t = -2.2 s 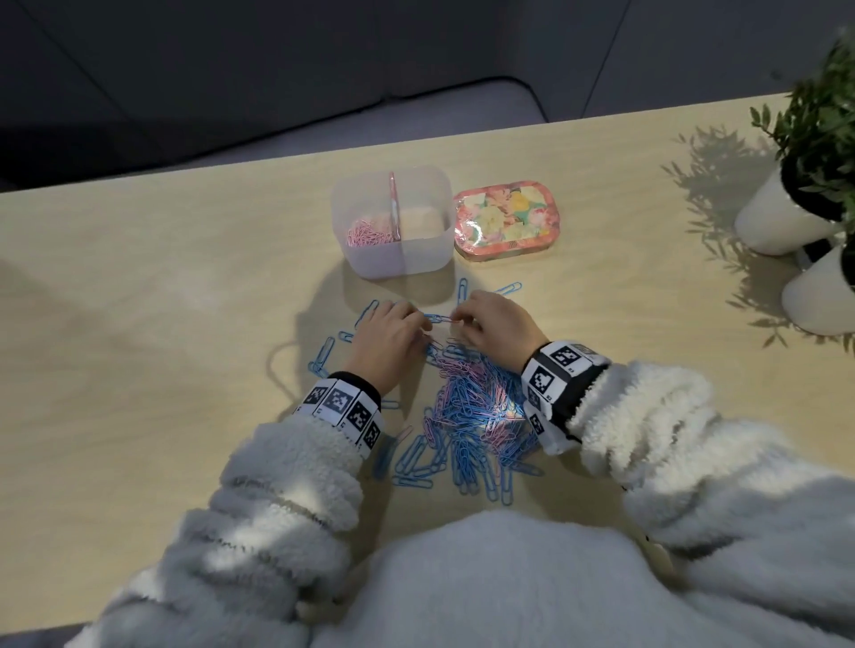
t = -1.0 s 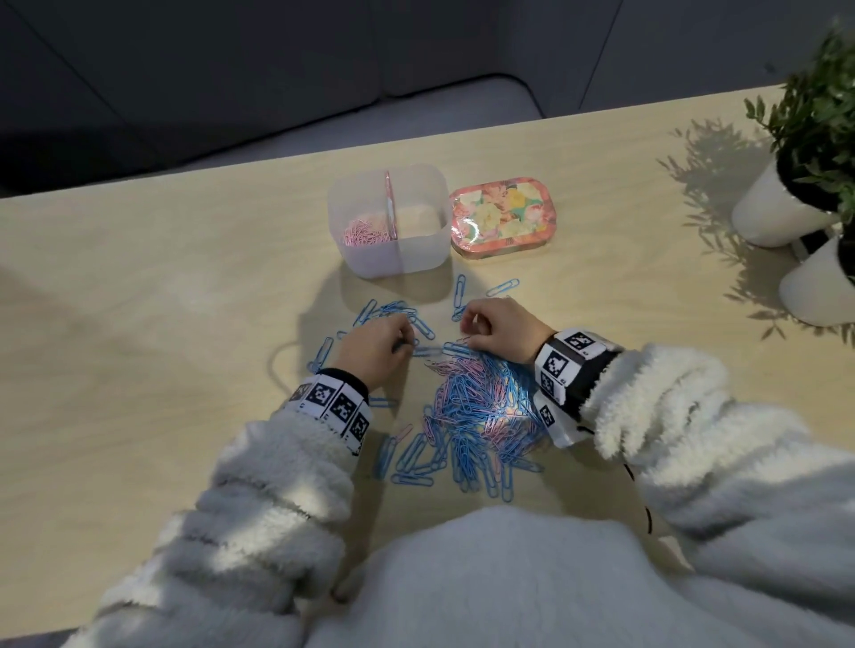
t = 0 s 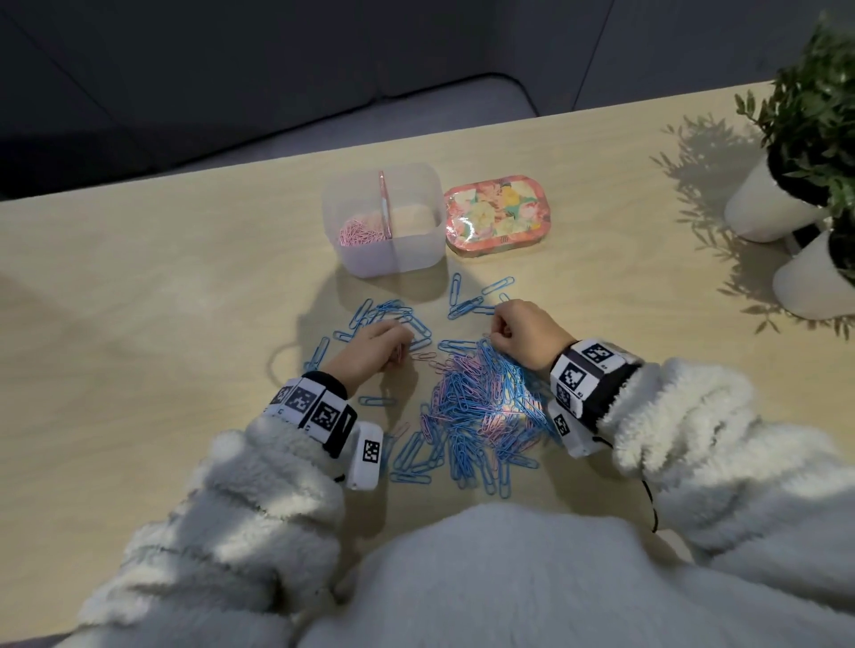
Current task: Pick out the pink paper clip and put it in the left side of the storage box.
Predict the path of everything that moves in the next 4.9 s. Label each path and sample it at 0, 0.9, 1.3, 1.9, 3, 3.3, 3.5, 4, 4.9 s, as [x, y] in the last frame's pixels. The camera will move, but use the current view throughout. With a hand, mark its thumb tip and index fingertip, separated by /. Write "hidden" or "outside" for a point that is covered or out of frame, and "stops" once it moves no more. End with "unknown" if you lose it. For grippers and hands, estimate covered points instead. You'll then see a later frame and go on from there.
pink paper clip: hidden [467, 338] [449, 360] [381, 218] hidden hidden hidden hidden hidden
pink paper clip: [423, 357] [436, 371] [431, 371] [422, 360] hidden hidden hidden hidden hidden
left hand: [412, 332]/[407, 347] [435, 370]/[428, 359] [427, 367]/[424, 363] [419, 360]/[418, 356] [446, 313]/[463, 308] [467, 336]/[467, 332] [460, 337]/[460, 332] [473, 349]/[467, 344] [499, 340]/[498, 332]
right hand: [495, 336]/[499, 339] [472, 337]/[473, 340] [451, 358]/[463, 361] [382, 209]/[385, 216] [515, 337]/[507, 340] [486, 340]/[487, 338] [510, 323]/[505, 327] [543, 318]/[530, 320] [539, 333]/[558, 349]

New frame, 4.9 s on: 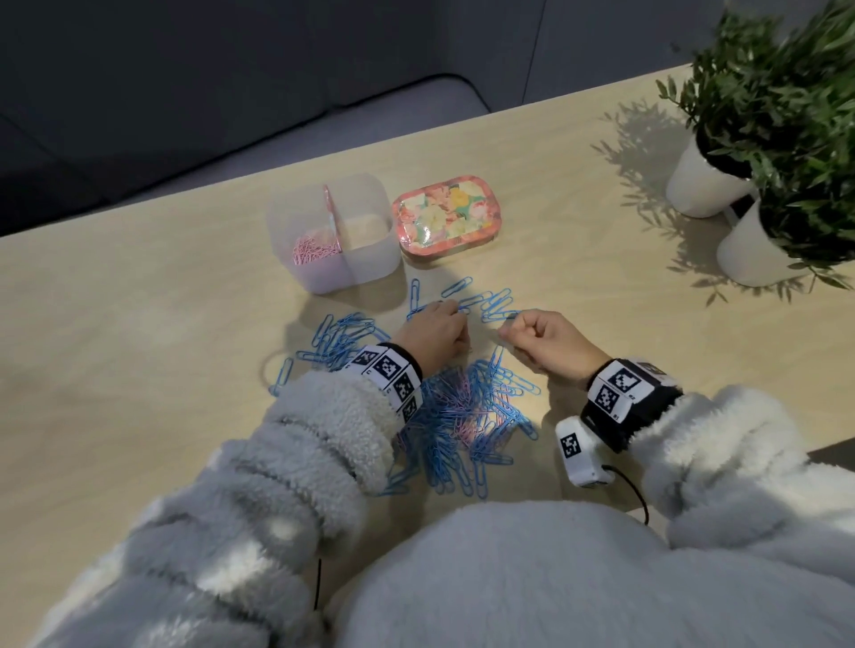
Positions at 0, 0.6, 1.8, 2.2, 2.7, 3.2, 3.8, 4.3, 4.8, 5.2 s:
pink paper clip: [466, 341] [462, 347] [300, 233] hidden hidden hidden hidden hidden hidden hidden
pink paper clip: hidden hidden [444, 341] [449, 351] [292, 230] hidden hidden hidden hidden hidden
small bunch of pink paper clips: hidden hidden hidden hidden hidden hidden [373, 419] [355, 421] [353, 420] [353, 434]
small bunch of pink paper clips: hidden hidden hidden hidden hidden hidden hidden [425, 374] [376, 394] [397, 380]
left hand: [463, 340]/[461, 333] [459, 351]/[455, 348] [301, 233]/[309, 230] [382, 340]/[384, 338] [345, 425]/[351, 423] [385, 433]/[388, 429] [362, 422]/[367, 419] [348, 420]/[352, 411] [346, 418]/[345, 416] [348, 425]/[346, 436]
right hand: [500, 330]/[518, 344] [525, 333]/[521, 332] [457, 310]/[462, 322] [449, 349]/[454, 349] [297, 218]/[291, 219] [375, 290]/[364, 300] [448, 377]/[429, 380] [434, 370]/[426, 367] [368, 387]/[370, 388] [393, 370]/[401, 373]

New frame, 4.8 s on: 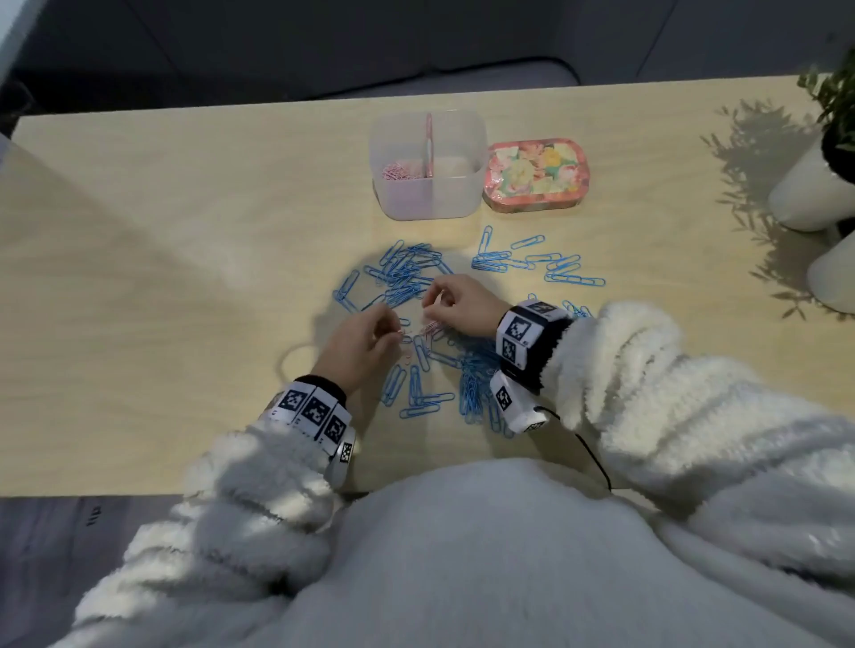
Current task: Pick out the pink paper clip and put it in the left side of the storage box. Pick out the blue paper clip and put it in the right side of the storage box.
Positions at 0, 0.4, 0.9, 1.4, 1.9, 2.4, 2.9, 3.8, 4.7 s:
small bunch of pink paper clips: [403, 335] [401, 349] [407, 336] [404, 337] [400, 339] [397, 341] [418, 347] [404, 163] hidden
small bunch of pink paper clips: [430, 318] [451, 312] [452, 326] [453, 325] [454, 325] [456, 324] [429, 167] hidden hidden
bunch of blue paper clips: hidden hidden hidden hidden hidden hidden [569, 333] [569, 333] [575, 316]
left hand: [398, 332]/[397, 330] [398, 339]/[393, 350] [406, 330]/[405, 332] [432, 313]/[418, 330] [426, 334]/[423, 337] [393, 340]/[400, 336] [424, 353]/[423, 346] [403, 156]/[405, 169] [499, 374]/[500, 352]
right hand: [425, 310]/[426, 311] [450, 302]/[456, 307] [449, 332]/[451, 327] [461, 326]/[462, 315] [507, 294]/[503, 295] [455, 322]/[463, 327] [435, 164]/[429, 165] [544, 237]/[533, 241] [565, 334]/[567, 321]

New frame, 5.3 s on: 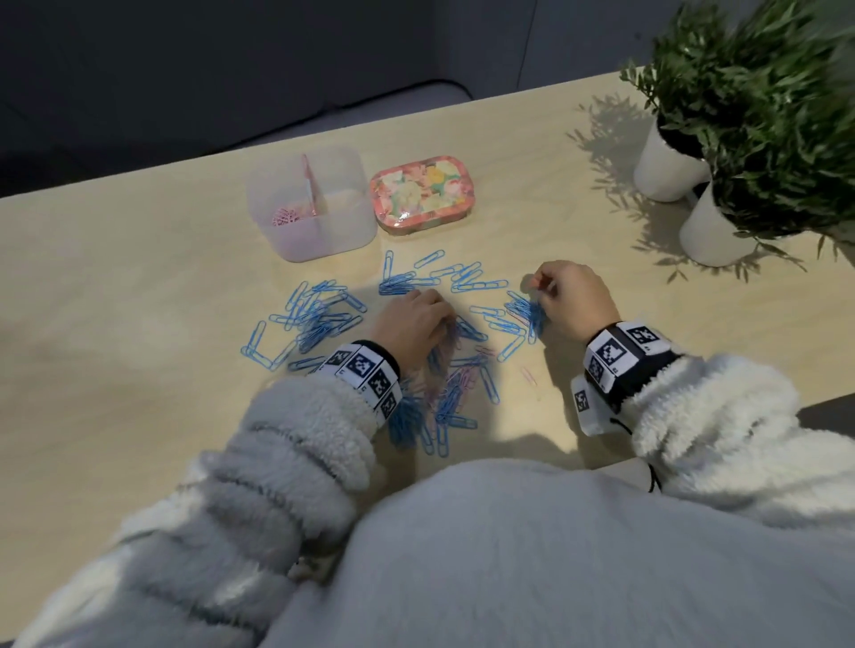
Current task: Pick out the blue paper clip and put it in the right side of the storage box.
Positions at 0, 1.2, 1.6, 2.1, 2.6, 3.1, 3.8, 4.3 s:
small bunch of pink paper clips: [540, 282] [523, 304] [519, 276] [477, 314] [448, 337] [475, 316] [528, 354] [536, 347]
small bunch of pink paper clips: hidden hidden [426, 322] [422, 329] [423, 332] [425, 326] [459, 308] [482, 296]
bunch of blue paper clips: [532, 314] hidden hidden [550, 294] stops
left hand: [442, 323]/[450, 316] [419, 308]/[421, 308] [438, 332]/[428, 329] [422, 332]/[426, 326] [417, 330]/[419, 325] [423, 319]/[434, 326] [481, 336]/[479, 334] [476, 297]/[491, 301]
right hand: [545, 296]/[532, 293] [522, 314]/[519, 312] [522, 283]/[512, 285] [477, 323]/[474, 314] [444, 337]/[459, 339] [484, 320]/[476, 321] [521, 356]/[553, 364] [529, 357]/[548, 363]

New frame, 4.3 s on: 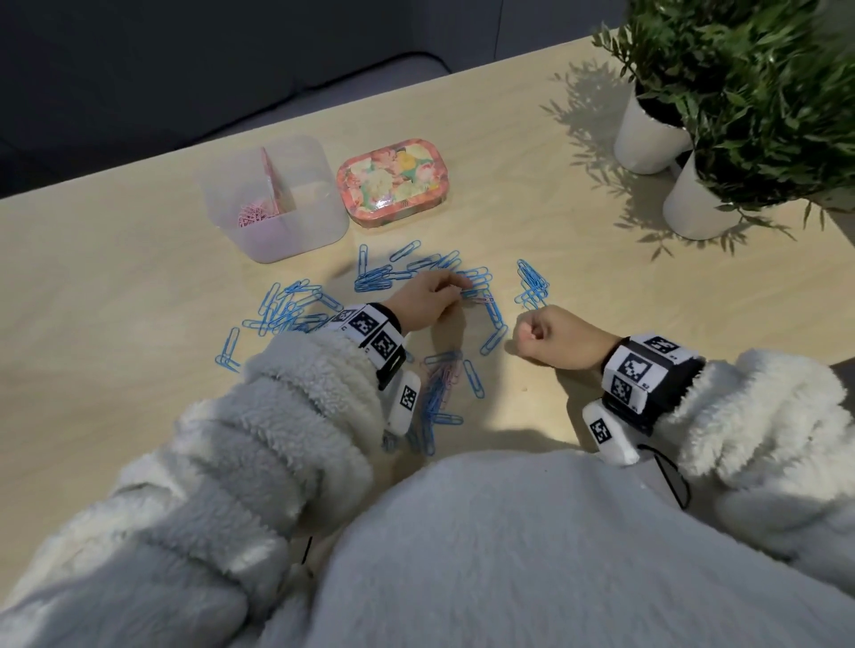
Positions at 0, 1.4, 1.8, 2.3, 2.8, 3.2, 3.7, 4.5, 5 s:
small bunch of pink paper clips: [518, 337] [448, 362] [451, 366] [397, 206] [243, 204] hidden hidden hidden hidden
small bunch of pink paper clips: [461, 287] [427, 362] [418, 361] [390, 337] [249, 295] [260, 207] hidden hidden hidden
left hand: [455, 289]/[471, 291] [435, 373]/[434, 357] [418, 356]/[415, 350] [392, 344]/[392, 339] [249, 293]/[254, 290] [247, 204]/[253, 206] [294, 269]/[305, 259] [381, 417]/[387, 395] [402, 376]/[399, 373]
right hand: [512, 347]/[531, 353] [452, 369]/[436, 353] [454, 364]/[458, 361] [384, 223]/[389, 227] [246, 186]/[231, 183] [341, 204]/[314, 213] [406, 392]/[425, 357] [463, 351]/[468, 353] [445, 377]/[448, 372]

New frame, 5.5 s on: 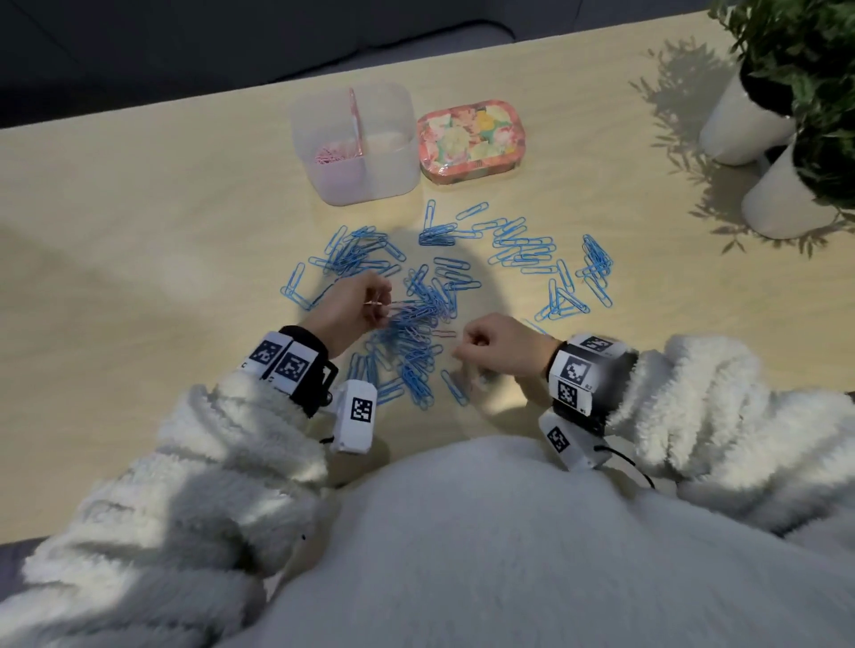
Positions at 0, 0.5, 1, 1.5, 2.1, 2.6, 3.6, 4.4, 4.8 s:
small bunch of pink paper clips: [458, 346] [472, 358] [442, 325] [435, 297] [404, 245] [319, 141] hidden hidden hidden
small bunch of pink paper clips: [381, 306] [408, 323] [373, 302] [375, 363] [325, 296] [320, 247] [413, 298] [374, 291] [380, 276]
left hand: [387, 283]/[391, 289] [414, 328]/[414, 325] [375, 295]/[377, 307] [377, 372]/[376, 358] [329, 290]/[329, 305] [328, 243]/[319, 249] [424, 305]/[406, 292] [377, 299]/[373, 292] [378, 276]/[379, 280]
right hand: [458, 349]/[475, 359] [470, 361]/[474, 364] [439, 332]/[446, 329] [447, 294]/[431, 303] [400, 248]/[406, 258] [329, 113]/[304, 116] [440, 296]/[448, 283] [475, 315]/[471, 318] [486, 267]/[492, 273]

